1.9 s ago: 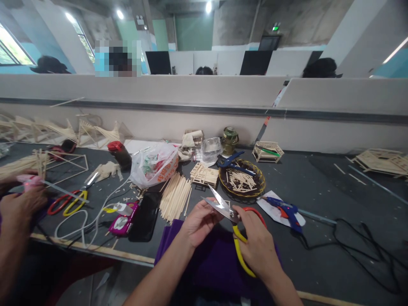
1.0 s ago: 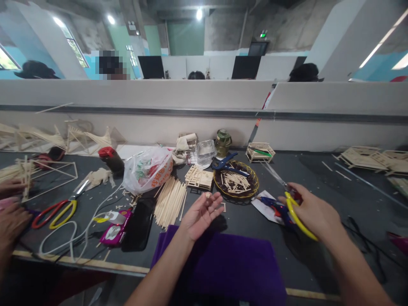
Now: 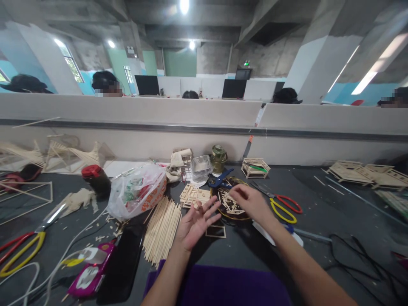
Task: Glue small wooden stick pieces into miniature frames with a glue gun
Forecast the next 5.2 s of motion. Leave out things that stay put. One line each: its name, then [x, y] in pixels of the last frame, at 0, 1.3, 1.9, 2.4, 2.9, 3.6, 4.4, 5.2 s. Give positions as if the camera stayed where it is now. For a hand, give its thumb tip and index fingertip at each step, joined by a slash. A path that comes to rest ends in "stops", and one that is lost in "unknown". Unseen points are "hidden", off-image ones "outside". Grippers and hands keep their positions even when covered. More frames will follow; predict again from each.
short wooden stick piece: [198, 206] [216, 202] [206, 195] [201, 195] hidden hidden hidden hidden
left hand: [196, 204]/[202, 208] [201, 206]/[202, 209] [218, 219]/[220, 228] [218, 218]/[221, 226] [219, 218]/[221, 226] [218, 219]/[221, 222] [198, 232]/[232, 213] [187, 208]/[192, 197]
right hand: [231, 192]/[231, 193] [221, 198]/[219, 200] [208, 197]/[207, 195] [206, 198]/[202, 197] [207, 195]/[204, 194] [213, 188]/[213, 191] [273, 205]/[266, 188] [238, 224]/[230, 222]

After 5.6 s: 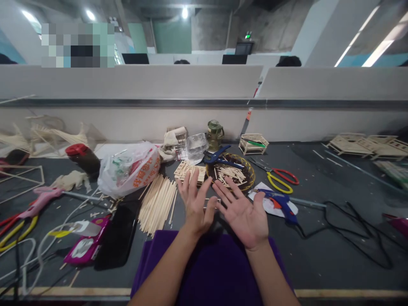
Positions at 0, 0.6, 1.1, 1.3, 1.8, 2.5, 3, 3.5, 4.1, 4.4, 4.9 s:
left hand: [214, 196]/[212, 178] [225, 218]/[235, 215] [194, 185]/[186, 173] [187, 181]/[183, 173] [187, 180]/[186, 174] [189, 180]/[190, 176] [189, 181]/[192, 177] stops
right hand: [263, 190]/[228, 177] [265, 185]/[243, 182] [244, 172]/[243, 174] [236, 174]/[238, 178] [239, 170]/[240, 172] [231, 171]/[231, 171] [230, 171]/[230, 173] [230, 169]/[231, 172] [239, 172]/[237, 176] [236, 177]/[234, 179] [231, 177]/[231, 178]

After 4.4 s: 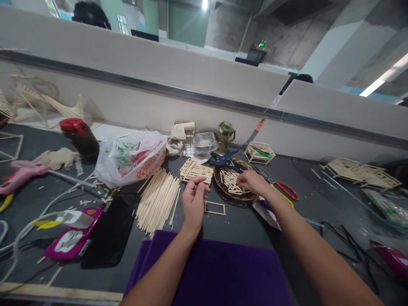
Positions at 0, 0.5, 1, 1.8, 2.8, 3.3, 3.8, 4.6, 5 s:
thin wooden stick: hidden hidden [243, 177] [227, 171] [214, 198] [214, 205] [217, 204] [216, 205] [212, 205]
left hand: [203, 182]/[205, 180] [204, 182]/[205, 179] [205, 182]/[206, 180] [205, 182]/[206, 180] [201, 180]/[202, 180] [205, 209]/[208, 209] stops
right hand: [242, 183]/[239, 185] [237, 182]/[236, 184] [244, 169]/[241, 170] [234, 179]/[231, 181] [227, 203]/[222, 202] [225, 209]/[221, 211] [233, 210]/[225, 209] [233, 212]/[224, 212] [217, 209]/[215, 211]

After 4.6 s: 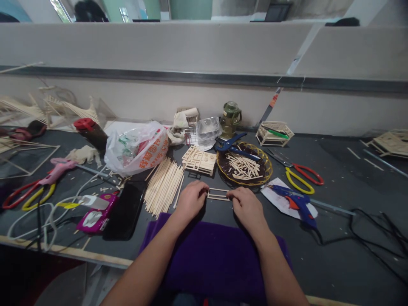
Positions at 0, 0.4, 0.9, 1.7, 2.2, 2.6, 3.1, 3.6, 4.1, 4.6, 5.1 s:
thin wooden stick: [218, 190] [213, 191] [213, 190] [214, 191] [214, 190] [214, 189] [215, 189] [218, 189] [220, 191] [218, 170] [203, 160]
left hand: [204, 194]/[210, 193] [207, 194]/[209, 195] [208, 195]/[209, 196] [209, 197]/[211, 188] [208, 197]/[211, 189] [208, 196]/[211, 188] [212, 192]/[214, 189] [215, 192]/[216, 195] [216, 190]/[216, 195] [219, 172]/[219, 173] [205, 161]/[206, 158]
right hand: [236, 197]/[227, 197] [219, 194]/[218, 196] [218, 194]/[218, 196] [219, 194]/[219, 196] [218, 193]/[219, 196] [220, 193]/[218, 196] [243, 184]/[238, 181] [244, 185]/[238, 182] [226, 193]/[224, 194] [274, 173]/[267, 177] [239, 158]/[231, 133]

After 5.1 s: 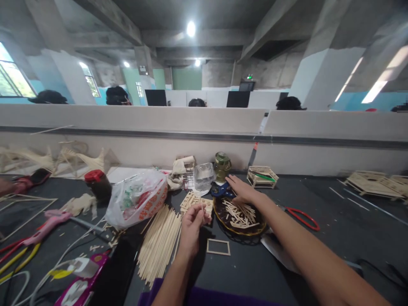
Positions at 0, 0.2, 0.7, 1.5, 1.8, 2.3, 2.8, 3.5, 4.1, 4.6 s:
blue-handled cutting pliers: [223, 191] [223, 191] [237, 208] [252, 282] [257, 287] outside outside [262, 223] [237, 203] [237, 204]
thin wooden stick: [203, 209] [198, 207] [205, 211] [237, 251] [244, 257] [269, 281] [268, 276] [240, 257] [221, 252] [213, 261]
left hand: [205, 211]/[205, 206] [200, 208]/[202, 206] [208, 212]/[208, 211] [243, 261]/[244, 267] [248, 270]/[251, 276] [289, 300]/outside [276, 282]/[274, 283] [244, 265]/[242, 255] [223, 257]/[225, 248] [217, 262]/[216, 248]
right hand: [236, 203]/[226, 179] [236, 202]/[222, 182] [250, 221]/[236, 198] [267, 299]/[257, 262] outside/[264, 268] outside outside [262, 231]/[268, 214] [250, 214]/[249, 215] [273, 283]/[274, 295]

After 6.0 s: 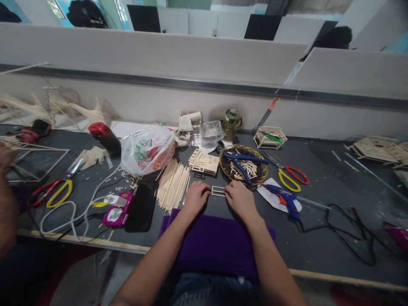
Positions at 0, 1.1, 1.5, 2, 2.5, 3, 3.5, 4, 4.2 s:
blue-handled cutting pliers: [240, 161] [240, 161] [240, 161] [240, 161] [240, 161] [240, 161] [240, 161] [235, 162] [251, 161]
thin wooden stick: [217, 190] [226, 192] [226, 192] [227, 192] [227, 192] [214, 187] [209, 179] [191, 167] [185, 165]
left hand: [209, 192]/[211, 191] [221, 191]/[223, 194] [222, 192]/[223, 194] [223, 193]/[224, 195] [222, 193]/[224, 196] [211, 184]/[215, 184] [209, 178]/[211, 175] [188, 166]/[191, 161] [184, 166]/[186, 162]
right hand: [226, 190]/[226, 194] [235, 194]/[231, 193] [234, 195]/[230, 193] [234, 195]/[230, 193] [234, 196]/[230, 193] [230, 194]/[227, 194] [247, 188]/[252, 199] [232, 161]/[230, 161] [220, 159]/[217, 158]

